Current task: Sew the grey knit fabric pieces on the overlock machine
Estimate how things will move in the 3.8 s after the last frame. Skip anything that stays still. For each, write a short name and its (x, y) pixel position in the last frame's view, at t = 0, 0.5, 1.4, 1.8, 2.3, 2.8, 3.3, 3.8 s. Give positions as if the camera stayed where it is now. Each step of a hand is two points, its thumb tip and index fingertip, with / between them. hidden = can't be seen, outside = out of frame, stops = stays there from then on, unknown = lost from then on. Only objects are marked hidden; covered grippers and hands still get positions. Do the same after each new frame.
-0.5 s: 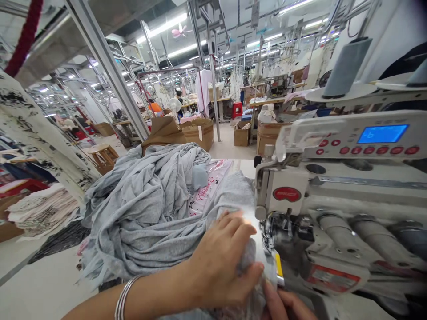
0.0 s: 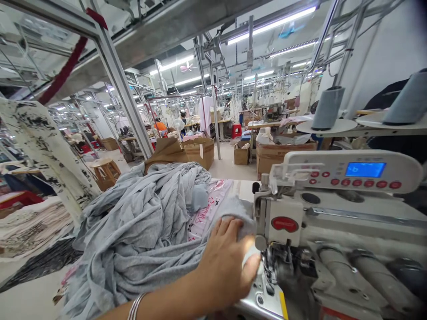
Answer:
grey knit garment: (217, 236) (194, 303) outside outside outside outside outside outside
left hand: (255, 257)/(255, 244) (260, 237)/(261, 225) outside outside outside outside unknown

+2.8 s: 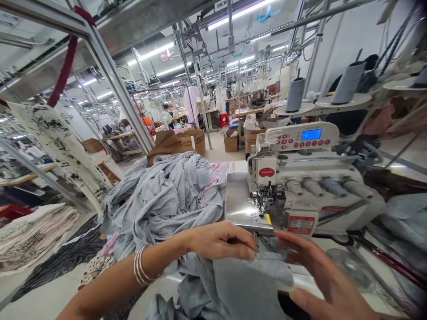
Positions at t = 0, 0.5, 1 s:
grey knit garment: (240, 284) (245, 295) (237, 283)
left hand: (254, 259)/(248, 266) outside outside
right hand: (284, 286)/(277, 242) (282, 258)/(280, 267) (286, 252)/(281, 260)

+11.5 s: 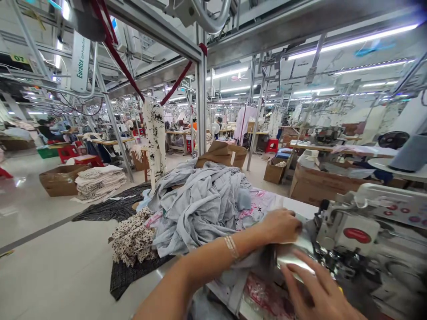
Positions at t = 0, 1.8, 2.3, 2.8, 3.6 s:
grey knit garment: (244, 262) (209, 237) (218, 253) (229, 271) (301, 316)
right hand: (287, 271)/(291, 261) (241, 241)/(235, 207) unknown

